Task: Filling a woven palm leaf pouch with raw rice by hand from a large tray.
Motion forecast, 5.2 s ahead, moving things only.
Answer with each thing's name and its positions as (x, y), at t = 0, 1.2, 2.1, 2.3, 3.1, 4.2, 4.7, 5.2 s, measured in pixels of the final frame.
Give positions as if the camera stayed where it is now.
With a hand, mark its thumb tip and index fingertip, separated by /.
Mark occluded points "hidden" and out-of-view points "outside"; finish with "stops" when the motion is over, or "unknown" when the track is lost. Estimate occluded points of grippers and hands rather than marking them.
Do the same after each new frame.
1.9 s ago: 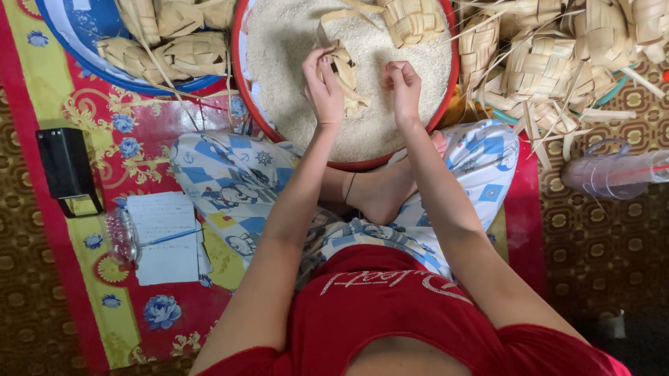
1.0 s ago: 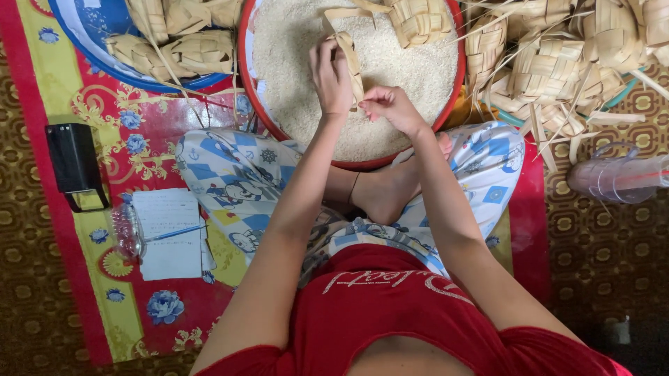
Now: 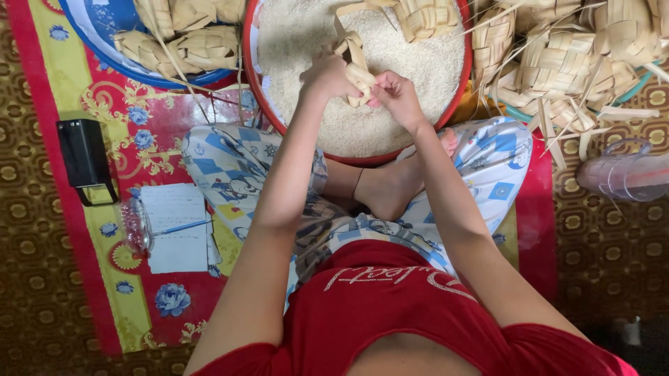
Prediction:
woven palm leaf pouch: (354, 77) (355, 68) (353, 78) (356, 78) (358, 71) (364, 72) stops
left hand: (357, 100)/(336, 61) (355, 83)/(355, 70) (358, 58)/(349, 65) (370, 62)/(366, 56) (372, 66)/(371, 55) (386, 76)/(377, 59) stops
right hand: (368, 89)/(368, 87) (354, 99)/(351, 84) (362, 97)/(366, 95) (365, 101)/(370, 101) (370, 84)/(372, 89) (417, 44)/(412, 44) (417, 34)/(398, 47) (428, 47)/(421, 50)

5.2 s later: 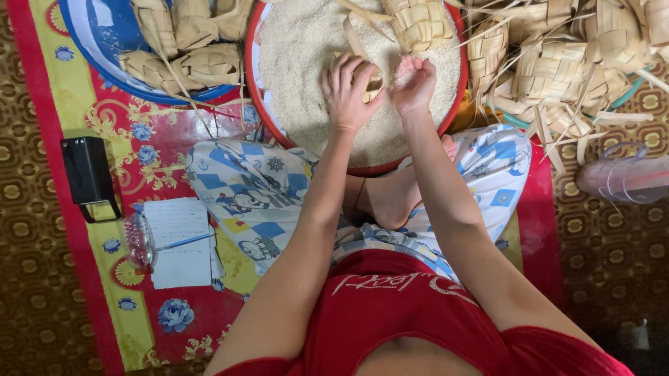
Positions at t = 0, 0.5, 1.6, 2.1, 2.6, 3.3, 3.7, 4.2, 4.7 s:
right hand: (423, 59)/(416, 63) (391, 49)/(381, 62) (402, 50)/(389, 57) (420, 55)/(410, 60) (398, 56)/(388, 60) (402, 46)/(377, 56) (440, 59)/(426, 70) (416, 65)/(410, 61) (386, 40)/(368, 53)

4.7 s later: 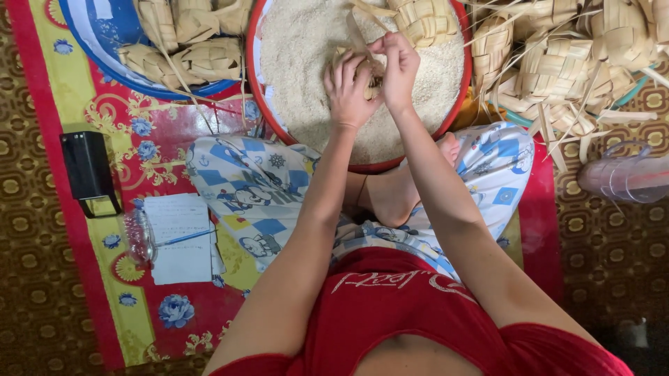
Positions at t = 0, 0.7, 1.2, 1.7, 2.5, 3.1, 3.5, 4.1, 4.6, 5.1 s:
left hand: (385, 86)/(370, 67) (385, 78)/(374, 61) (387, 81)/(375, 60) (381, 98)/(361, 56) (384, 83)/(373, 65) stops
right hand: (390, 34)/(371, 47) (422, 46)/(411, 52) (388, 74)/(381, 62) (338, 119)/(325, 73) (190, 296)/(137, 262) (404, 31)/(394, 28) (409, 59)/(397, 59) (405, 28)/(379, 47) (398, 59)/(384, 57) (409, 40)/(390, 47)

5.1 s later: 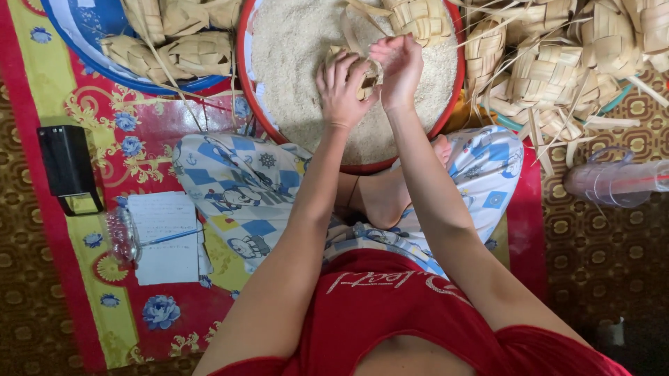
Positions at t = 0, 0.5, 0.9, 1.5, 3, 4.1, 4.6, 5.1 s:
woven palm leaf pouch: (360, 75) (359, 76) (359, 76) (359, 75) (370, 62) (366, 74) stops
left hand: (376, 86)/(367, 62) (379, 82)/(368, 62) (378, 82)/(368, 63) (378, 84)/(367, 62) (394, 67)/(379, 46) (391, 81)/(377, 59) (382, 75)/(373, 59) (387, 79)/(375, 58)
right hand: (407, 37)/(388, 43) (391, 53)/(381, 50) (421, 57)/(413, 48) (405, 50)/(388, 52) (407, 36)/(400, 38) (416, 50)/(409, 52) (376, 50)/(370, 45) (411, 55)/(406, 56)

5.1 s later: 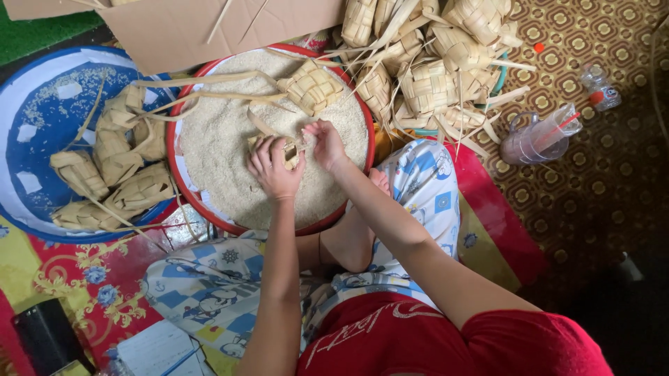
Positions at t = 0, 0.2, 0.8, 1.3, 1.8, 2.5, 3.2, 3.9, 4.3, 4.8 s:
left hand: (302, 149)/(284, 138) (301, 147)/(284, 138) (302, 148)/(285, 137) (304, 152)/(282, 141) (301, 150)/(285, 138) (304, 149)/(285, 137) (307, 151)/(283, 138) (288, 151)/(285, 136) (288, 150)/(285, 135) (287, 145)/(290, 138)
right hand: (317, 119)/(314, 122) (309, 115)/(301, 122) (308, 122)/(311, 132) (292, 117)/(281, 137) (312, 122)/(304, 124) (312, 114)/(302, 122) (298, 114)/(290, 136) (323, 118)/(319, 127) (292, 116)/(286, 132) (313, 128)/(315, 127)

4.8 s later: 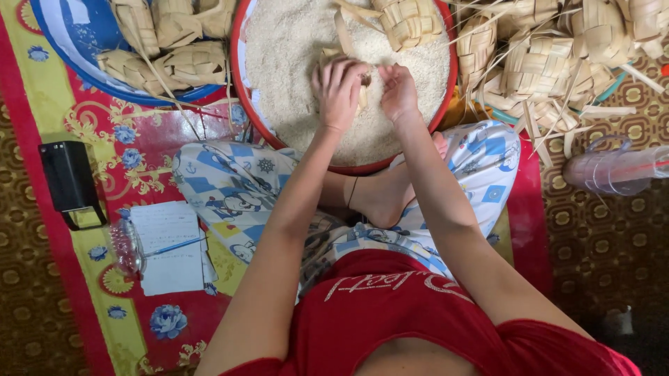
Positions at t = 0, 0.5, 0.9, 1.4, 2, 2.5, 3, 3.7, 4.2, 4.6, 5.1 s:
left hand: (360, 75)/(366, 67) (357, 77)/(364, 64) (359, 76)/(368, 73) (357, 77)/(367, 71) (374, 88)/(370, 70) stops
right hand: (389, 67)/(392, 66) (394, 40)/(377, 56) (391, 69)/(391, 70) (402, 47)/(390, 50) (387, 69)/(387, 67) (387, 49)/(374, 62) (411, 60)/(388, 64) (413, 41)/(384, 45) (421, 59)/(401, 62) (388, 33)/(364, 55) (402, 57)/(384, 60)

